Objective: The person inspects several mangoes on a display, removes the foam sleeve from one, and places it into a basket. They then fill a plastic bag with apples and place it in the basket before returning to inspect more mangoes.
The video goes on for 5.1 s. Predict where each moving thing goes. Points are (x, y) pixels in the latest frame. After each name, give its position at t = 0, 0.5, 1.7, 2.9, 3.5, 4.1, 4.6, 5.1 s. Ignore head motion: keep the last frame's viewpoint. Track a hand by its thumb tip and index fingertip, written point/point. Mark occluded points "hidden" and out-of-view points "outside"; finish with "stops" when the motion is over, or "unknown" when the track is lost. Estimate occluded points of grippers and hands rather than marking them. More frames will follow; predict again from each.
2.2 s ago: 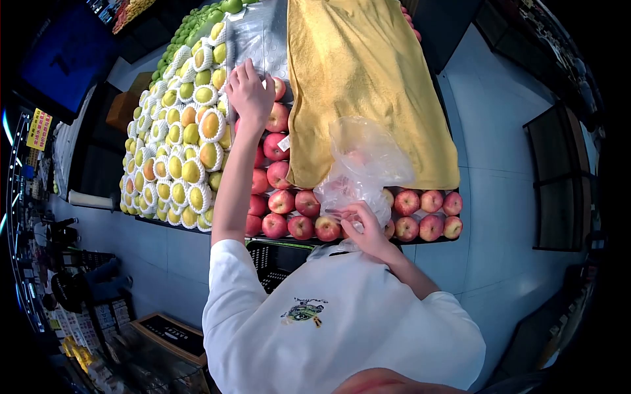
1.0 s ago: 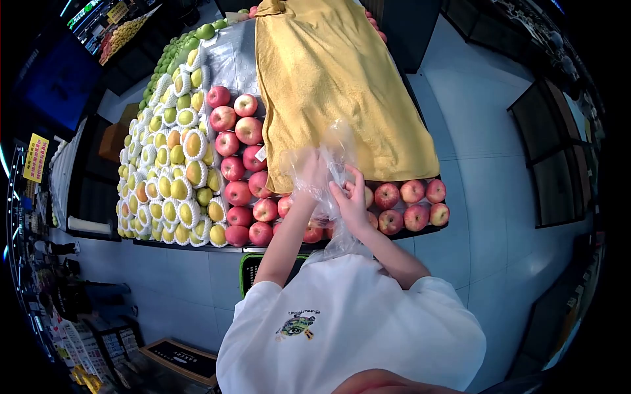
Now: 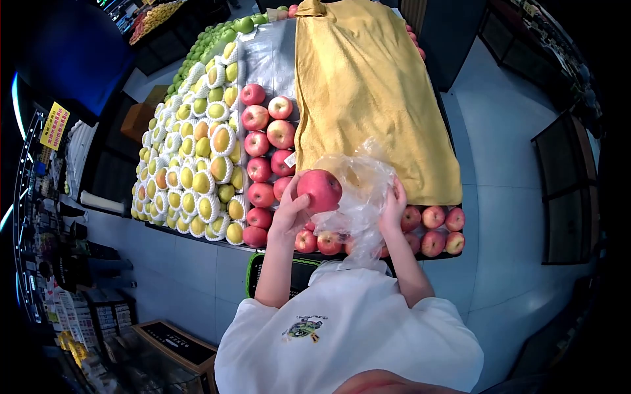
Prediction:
red apple: (318, 190) (290, 172) (278, 78) (278, 82) stops
clear plastic bag: (357, 185) (354, 189) (348, 183) (346, 184) (355, 187) (413, 180) (405, 179) (400, 170)
crumpled clear plastic bag: hidden hidden hidden hidden hidden (335, 208) (322, 212) (236, 190)
left hand: (306, 196)/(316, 170) (260, 168)/(295, 159) (290, 88)/(273, 71) (290, 92)/(278, 72) (296, 156)/(293, 148) (367, 251)/(356, 218) (334, 234)/(324, 217) (234, 203)/(226, 198)
right hand: (387, 184)/(392, 174) (384, 186)/(389, 174) (372, 195)/(376, 184) (367, 200)/(369, 190) (390, 192)/(392, 185) (446, 199)/(435, 192) (433, 218)/(443, 214) (386, 225)/(404, 208)

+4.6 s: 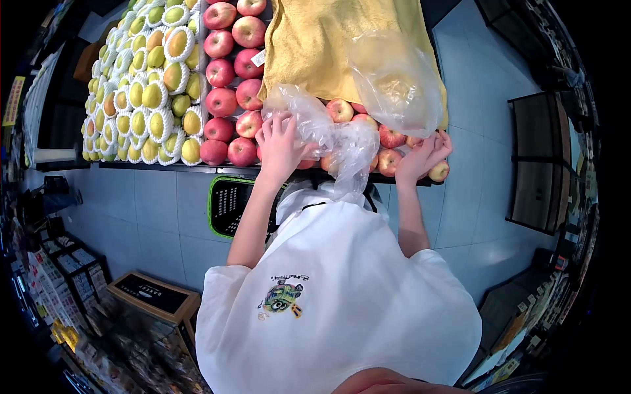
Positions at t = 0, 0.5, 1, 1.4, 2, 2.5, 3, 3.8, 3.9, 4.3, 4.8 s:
clear plastic bag: (396, 87) (390, 77) (389, 70) (377, 78) (398, 79) (373, 86) stops
crumpled clear plastic bag: (296, 116) (194, 94) (132, 50) stops
small crumpled plastic bag: (353, 153) (353, 153) (353, 153) (355, 150) (345, 147) (330, 155) (360, 190) (382, 205) (368, 209) (343, 208) (349, 204)
left hand: (311, 143)/(299, 121) (189, 107)/(180, 104) (139, 78)/(140, 80) (360, 168)/(344, 130) (347, 167)/(347, 144) (330, 172)/(323, 153) (344, 179)/(350, 169) (299, 254)/(300, 254) (301, 260)/(301, 261) (292, 249)/(294, 249) (256, 237)/(252, 244)
right hand: (429, 133)/(439, 131) (373, 135)/(397, 117) (369, 131)/(389, 113) (389, 126)/(400, 120) (412, 103)/(419, 95) (405, 127)/(424, 93) (367, 216)/(362, 182) (387, 195)/(377, 196) (373, 198)/(365, 200) (343, 203)/(353, 199) (348, 207)/(347, 201)

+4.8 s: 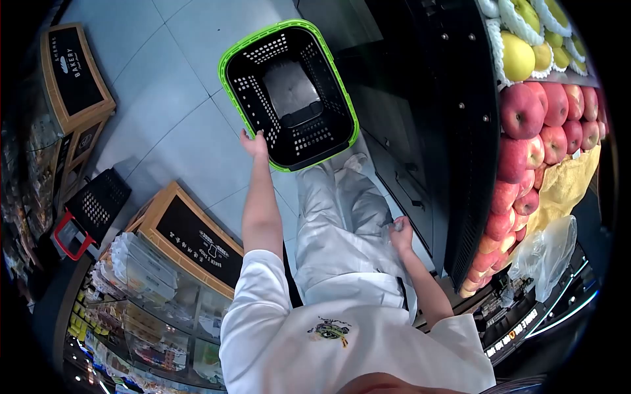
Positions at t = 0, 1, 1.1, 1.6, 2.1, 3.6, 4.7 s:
small crumpled plastic bag: (396, 228) (400, 220) (405, 218) (449, 236) (494, 215) hidden (577, 169)
black shopping basket with green handle: (289, 96) (303, 118) (314, 132) (368, 185) (375, 164) outside outside
left hand: (260, 130)/(242, 129) (266, 186)/(252, 180) (284, 214)/(269, 202) (403, 258)/(386, 250) (383, 198)/(353, 185) (339, 146)/(313, 129) (231, 92)/(220, 78)
right hand: (390, 227)/(396, 222) (408, 224)/(410, 210) (413, 225)/(417, 211) (479, 264)/(491, 251) (526, 243)/(538, 232) unknown

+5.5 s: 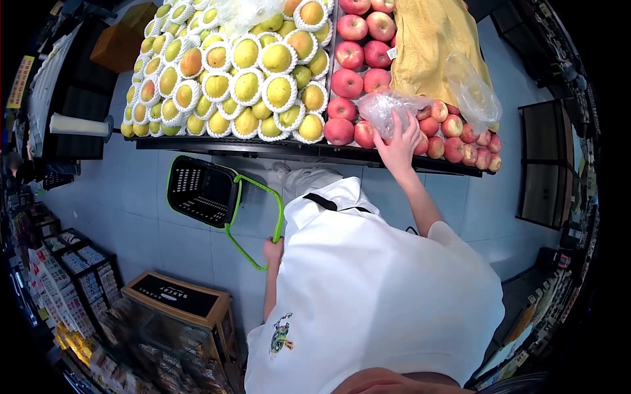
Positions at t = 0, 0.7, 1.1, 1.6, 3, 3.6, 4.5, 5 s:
small crumpled plastic bag: (390, 110) (376, 105) (358, 96) (342, 74) (323, 50) (347, 55) (317, 51) (310, 51)
black shopping basket with green handle: (204, 192) (208, 195) (206, 196) (193, 191) (148, 171) (132, 170) (130, 168) (117, 164)
left hand: (282, 238)/(276, 239) (297, 237)/(289, 237) (298, 235)/(291, 237) (283, 241)/(278, 241) (194, 205)/(191, 201) (182, 203)/(180, 199) (178, 208)/(177, 205) (164, 204)/(161, 202)
right hand: (377, 131)/(393, 110) (372, 124)/(391, 105) (362, 115)/(378, 93) (339, 90)/(358, 69) (304, 57)/(321, 46) (316, 69)/(341, 53) (296, 81)/(306, 71) (153, 180)/(143, 176)

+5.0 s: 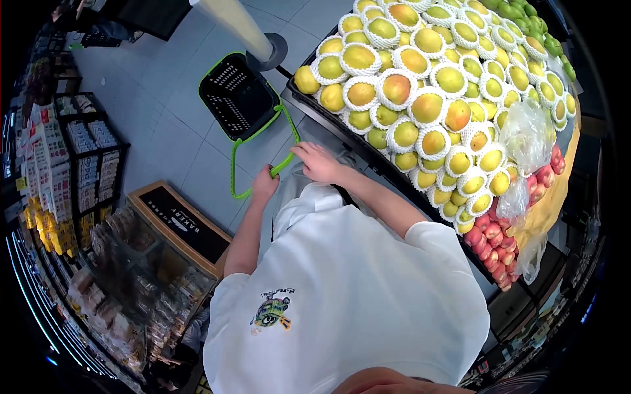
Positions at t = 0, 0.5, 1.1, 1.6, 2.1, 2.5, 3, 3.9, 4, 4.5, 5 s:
black shopping basket with green handle: (240, 97) (204, 101) (193, 78) (223, 38) (252, 12) outside outside outside outside outside outside
left hand: (278, 176)/(271, 169) (220, 186)/(219, 178) (178, 150)/(181, 143) (163, 105)/(167, 105) (180, 47)/(185, 48) (209, 31)/(216, 30) (251, 20)/(262, 18) outside outside outside outside
right hand: (306, 165)/(294, 151) (245, 178)/(252, 170) (194, 162)/(211, 164) (171, 113)/(186, 121) (184, 60)/(196, 72) (218, 40)/(230, 48) (253, 15)/(262, 17) outside outside outside outside

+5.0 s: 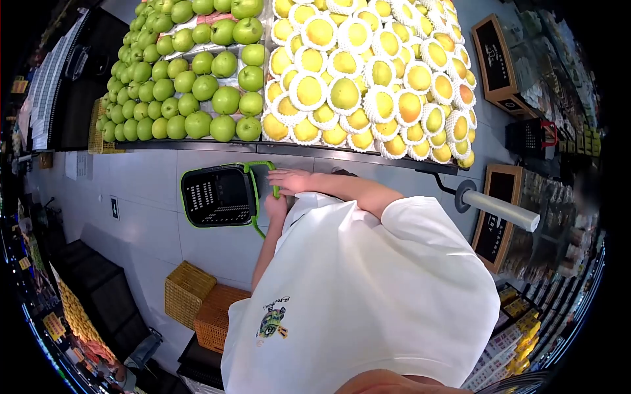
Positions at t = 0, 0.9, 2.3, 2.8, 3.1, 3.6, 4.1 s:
black shopping basket with green handle: (219, 196) (215, 193) (337, 172) stops
yellow mango in white foam sleeve: (357, 35) (357, 35) (357, 35) (357, 35) (358, 42) (361, 33) (325, 77)
left hand: (283, 191)/(280, 192) (280, 179)/(276, 181) (388, 124)/(400, 101) (393, 124)/(402, 102) (407, 62)/(403, 33) (408, 56)/(404, 28) (383, 88)/(376, 62)
right hand: (282, 193)/(271, 183) (361, 166)/(357, 161) (410, 125)/(415, 96) (407, 122)/(411, 96) (408, 123)/(418, 95) stops

